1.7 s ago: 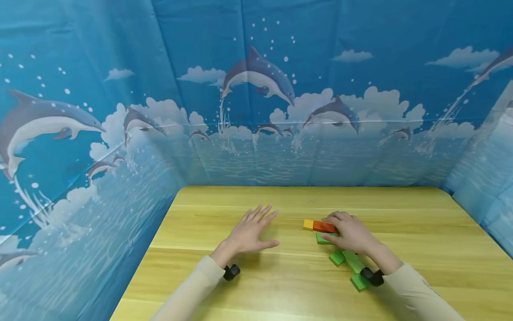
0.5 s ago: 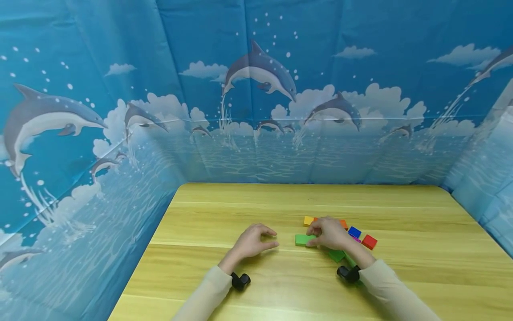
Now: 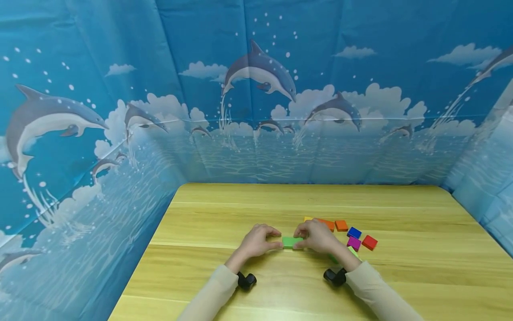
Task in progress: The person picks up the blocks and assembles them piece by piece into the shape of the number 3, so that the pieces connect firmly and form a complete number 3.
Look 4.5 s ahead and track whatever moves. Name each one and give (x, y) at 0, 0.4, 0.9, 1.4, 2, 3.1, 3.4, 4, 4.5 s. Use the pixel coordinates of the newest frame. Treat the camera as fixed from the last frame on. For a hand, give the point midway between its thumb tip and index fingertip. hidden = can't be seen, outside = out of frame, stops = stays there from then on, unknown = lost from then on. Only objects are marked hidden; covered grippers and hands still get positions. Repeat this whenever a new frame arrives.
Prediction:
yellow square block: (308, 218) (308, 218) (309, 221) (307, 226) (309, 236) (309, 243) (307, 244) stops
right hand: (302, 243) (298, 243) (316, 220) (315, 225) (317, 233) (315, 241) (313, 243) (311, 243) (321, 230)

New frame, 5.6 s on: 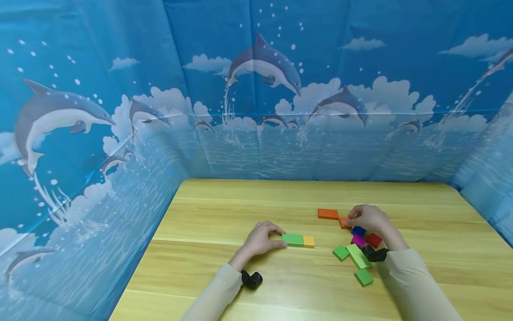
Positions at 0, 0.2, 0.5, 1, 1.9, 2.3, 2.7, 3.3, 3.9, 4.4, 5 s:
orange square block: (345, 222) (338, 226) (326, 227) (317, 229) (310, 229) stops
green square block: (341, 253) (341, 253) (341, 253) (341, 253) (341, 253) (341, 253) (341, 253) (341, 253) (333, 250) (325, 252) (317, 252)
right hand: (353, 221) (348, 225) (335, 228) (325, 226) (318, 226) (319, 226) (319, 227) (329, 227) (339, 251) (331, 251) (325, 253)

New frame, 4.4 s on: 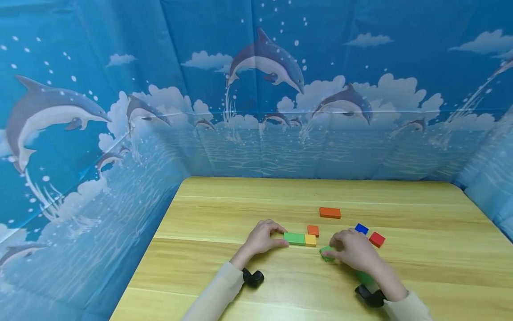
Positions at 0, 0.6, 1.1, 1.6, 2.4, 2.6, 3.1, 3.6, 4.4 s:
green square block: (327, 253) (319, 252) stops
green square block: (365, 277) (365, 277) (365, 277) (365, 277) (365, 277) (365, 277) (353, 274) (338, 266) (322, 268)
right hand: (333, 252) (326, 254) (326, 252) (325, 252) (357, 237) (366, 257) (353, 268) (342, 267) (329, 272)

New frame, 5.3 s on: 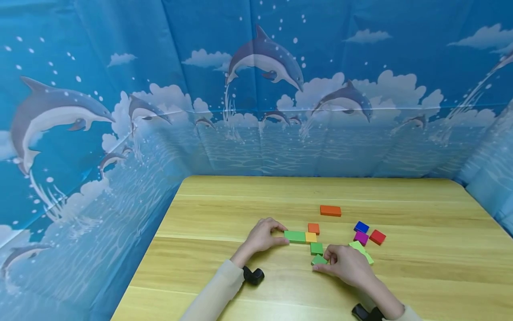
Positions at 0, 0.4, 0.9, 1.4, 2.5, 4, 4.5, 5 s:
long lime green block: (362, 251) (361, 252) (360, 253) (357, 260) (308, 289) (296, 268) stops
right hand: (328, 265) (336, 251) (372, 255) (371, 263) (314, 286) (311, 266) stops

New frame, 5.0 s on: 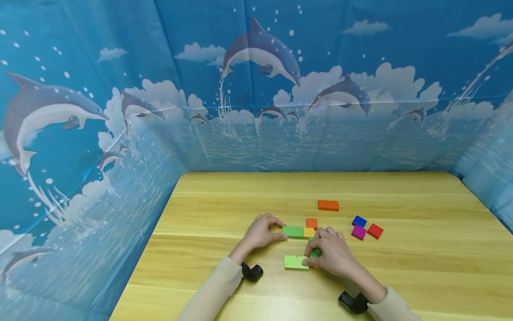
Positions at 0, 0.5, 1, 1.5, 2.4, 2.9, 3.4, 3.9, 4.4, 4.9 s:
magenta square block: (359, 233) (359, 233) (359, 233) (359, 233) (358, 233) (357, 233) (349, 260) (337, 284) (288, 293) (282, 282)
right hand: (312, 262) (313, 261) (313, 262) (314, 262) (334, 235) (367, 234) (357, 257) (339, 284) (291, 294) (287, 282)

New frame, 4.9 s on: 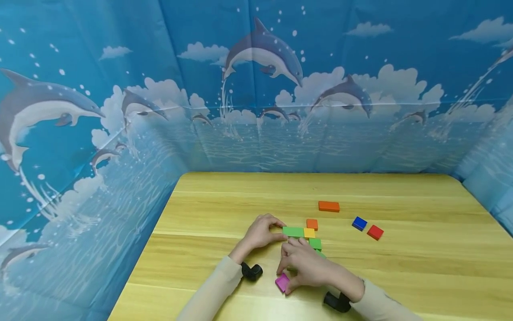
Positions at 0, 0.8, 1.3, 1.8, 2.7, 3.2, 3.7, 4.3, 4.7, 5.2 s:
magenta square block: (283, 284) (279, 269) (278, 262) stops
blue square block: (359, 223) (359, 223) (359, 223) (359, 223) (359, 223) (359, 223) (359, 223) (332, 218) (316, 211) (312, 212)
right hand: (288, 283) (291, 266) (286, 261) (286, 258) (288, 254) (295, 229) (372, 203) (342, 217) (325, 211) (322, 212)

